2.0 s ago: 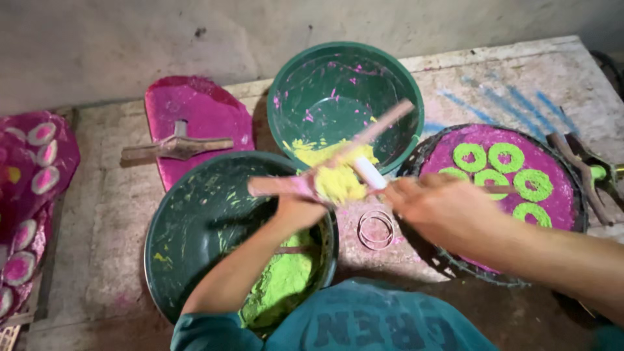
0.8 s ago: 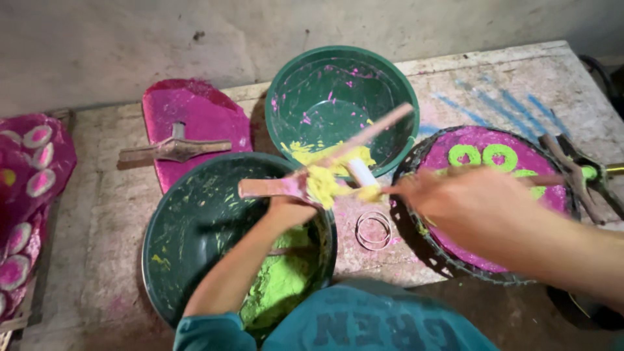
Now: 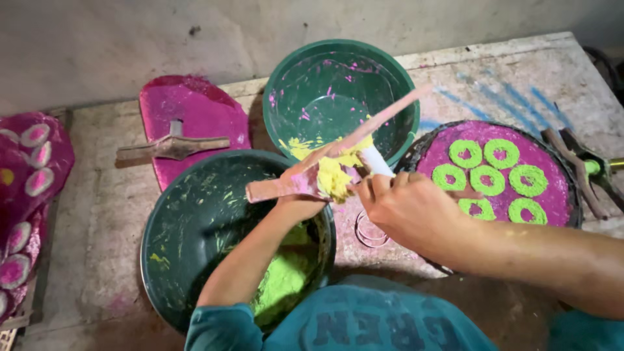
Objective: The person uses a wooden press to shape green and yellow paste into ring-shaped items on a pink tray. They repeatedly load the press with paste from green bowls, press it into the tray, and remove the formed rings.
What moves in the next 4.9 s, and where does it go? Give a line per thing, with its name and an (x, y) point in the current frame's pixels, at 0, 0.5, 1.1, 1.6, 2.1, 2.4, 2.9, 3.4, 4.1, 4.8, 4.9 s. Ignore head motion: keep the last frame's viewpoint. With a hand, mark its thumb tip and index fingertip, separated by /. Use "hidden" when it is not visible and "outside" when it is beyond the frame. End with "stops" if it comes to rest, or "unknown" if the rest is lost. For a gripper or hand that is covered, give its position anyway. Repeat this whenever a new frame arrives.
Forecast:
wooden press with yellow paste: (322, 174) (288, 135) (277, 111) (379, 154) (519, 247) (608, 242) (594, 215) (530, 186) (574, 188) (562, 172) (557, 161)
wooden spatula with yellow paste: (419, 191) (354, 178) (353, 174) (353, 168) (354, 162) stops
left hand: (335, 174)/(337, 145) (311, 139)/(283, 100) (303, 117)/(284, 91) (355, 190)/(366, 199) (507, 264)/(497, 237) (567, 268)/(563, 238) (518, 168)/(560, 129) (452, 149)/(464, 147) (493, 138)/(510, 130) (497, 120)/(513, 118) (486, 112)/(501, 109)
right hand: (386, 196)/(381, 180) (355, 188)/(345, 160) (354, 182)/(345, 161) (455, 130)/(434, 84) (590, 281)/outside outside outside/(582, 254) (560, 198)/(545, 228) (618, 206)/(584, 234) (591, 188)/(553, 205) (593, 177)/(555, 200)

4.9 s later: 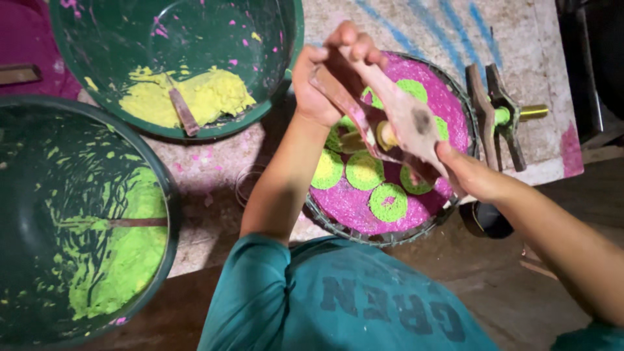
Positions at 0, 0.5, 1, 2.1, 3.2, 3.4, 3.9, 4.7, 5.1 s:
wooden press with yellow paste: (405, 127) (392, 100) (432, 59) (437, 113) (470, 205) (475, 196) (492, 183) (506, 135) (504, 118)
left hand: (323, 55)/(343, 51) (304, 39)/(317, 42) outside (370, 47)/(380, 56) (408, 120)/(419, 134) (418, 113)/(429, 129) (440, 96)/(447, 109) (447, 47)/(455, 60) (441, 36)/(448, 50)
right hand: (440, 146)/(407, 165) (415, 123)/(411, 152) (455, 86)/(438, 119) (455, 137)/(446, 159) (479, 223)/(463, 231) (479, 215)/(463, 215) (495, 203)/(483, 202) (507, 159)/(499, 158) (502, 144)/(496, 153)

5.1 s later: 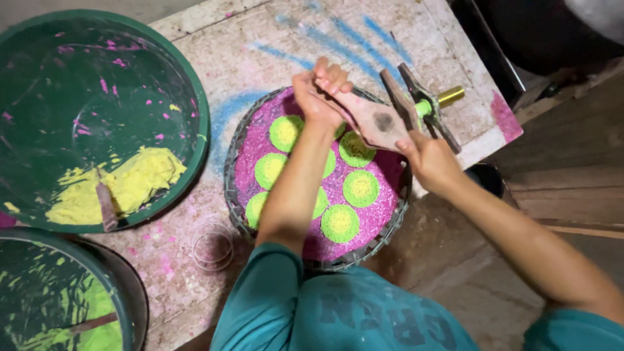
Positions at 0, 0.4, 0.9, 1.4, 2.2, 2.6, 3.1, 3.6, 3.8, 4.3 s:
wooden press with yellow paste: (377, 123) (350, 105) (339, 106) (381, 117) (391, 110) (494, 114) (476, 108) (473, 125) stops
pink sheet with nine paste rounds: (319, 174) (319, 174) (319, 174) (319, 174) (319, 174) (319, 174) (319, 174) (319, 184) (313, 183) (307, 179)
left hand: (305, 70)/(317, 79) (267, 50)/(281, 59) (265, 52)/(277, 63) (310, 68)/(320, 79) (328, 113)/(342, 124) (311, 138)/(300, 112) (247, 211)/(241, 198) (245, 197)/(233, 191) (238, 194)/(231, 189) (231, 189)/(226, 185)
right hand: (400, 142)/(406, 150) (373, 120)/(379, 122) (358, 121)/(362, 120) (406, 136)/(414, 134) (423, 140)/(418, 156) (500, 146)/(492, 154) (490, 136)/(503, 127) (388, 154)/(394, 143) (380, 152)/(387, 140) (366, 145)/(371, 143)

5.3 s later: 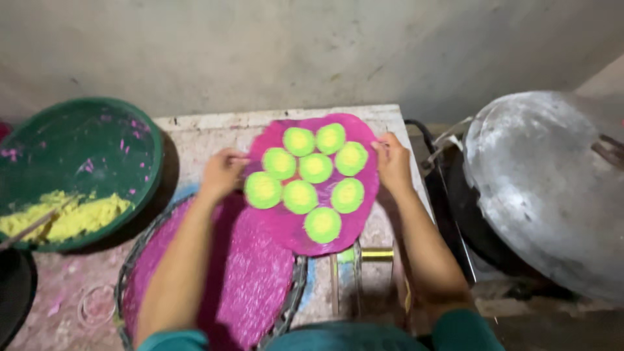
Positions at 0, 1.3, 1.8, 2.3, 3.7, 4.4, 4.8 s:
wooden press with green paste: (348, 263) (355, 254) (374, 270) (334, 313) (260, 300) (139, 293) (157, 289)
pink sheet with nine paste rounds: (312, 181) (246, 202) stops
round woven tray with pink lining: (215, 278) (222, 268) (226, 258) (223, 263) stops
thin white ring mold: (99, 305) (99, 305) (99, 305) (99, 305) (98, 318) (33, 324) (33, 324)
left hand: (243, 161)/(243, 158) (145, 334)/(158, 319) (157, 315)/(170, 296) (130, 308)/(133, 290) (90, 322)/(102, 302) (11, 245)/(20, 251) (47, 247)/(54, 252)
right hand: (374, 141)/(378, 141) (328, 305)/(365, 268) (328, 326)/(360, 309) outside outside (90, 320)/outside (89, 318)/(132, 342)

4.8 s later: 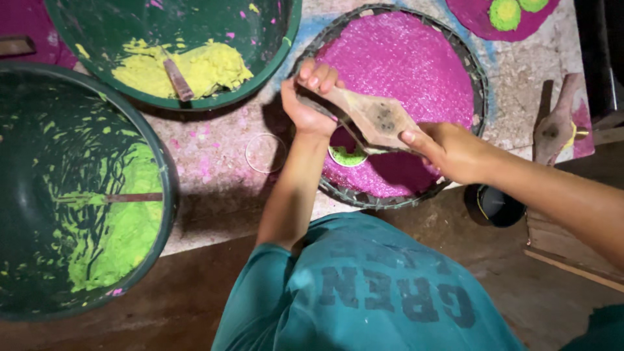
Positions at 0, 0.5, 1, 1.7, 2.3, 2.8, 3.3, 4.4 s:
wooden press with green paste: (375, 122) (360, 127) (506, 114) (559, 124) (476, 115) (360, 97) (359, 96) (533, 130)
thin white ring mold: (347, 147) (347, 147) (359, 144) (347, 91) (359, 118) (343, 123) (343, 123) (358, 114)
left hand: (291, 77)/(305, 82) (279, 83)/(290, 87) (356, 174)/(354, 111) (331, 122)/(334, 99) (370, 121)/(364, 85) (275, 40)/(289, 56) (284, 47)/(293, 62) (366, 131)/(356, 69)
right hand: (406, 133)/(420, 156) (393, 138)/(399, 163) (557, 147)/(485, 149) (595, 176)/(527, 151) (520, 147)/(461, 151) (395, 105)/(401, 132) (392, 103)/(399, 112) (551, 173)/(496, 170)

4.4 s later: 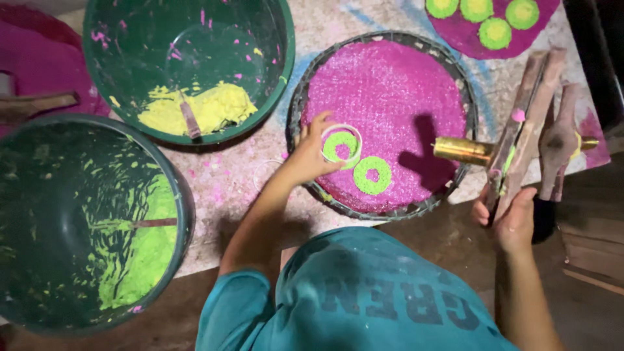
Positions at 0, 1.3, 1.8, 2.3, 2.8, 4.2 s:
wooden press with green paste: (513, 146) (279, 340) (51, 266) outside outside outside
wooden spatula with green paste: (139, 224) (139, 224) (139, 224) (149, 232) (158, 239) (151, 225)
thin white ring mold: (340, 145) (338, 109) stops
left hand: (347, 161)/(330, 105) (232, 304)/(248, 275) (54, 311)/(69, 290) outside outside outside
right hand: (536, 190)/(484, 188) outside outside (113, 258)/(115, 246) (158, 233)/(168, 232) (148, 238)/(159, 238)

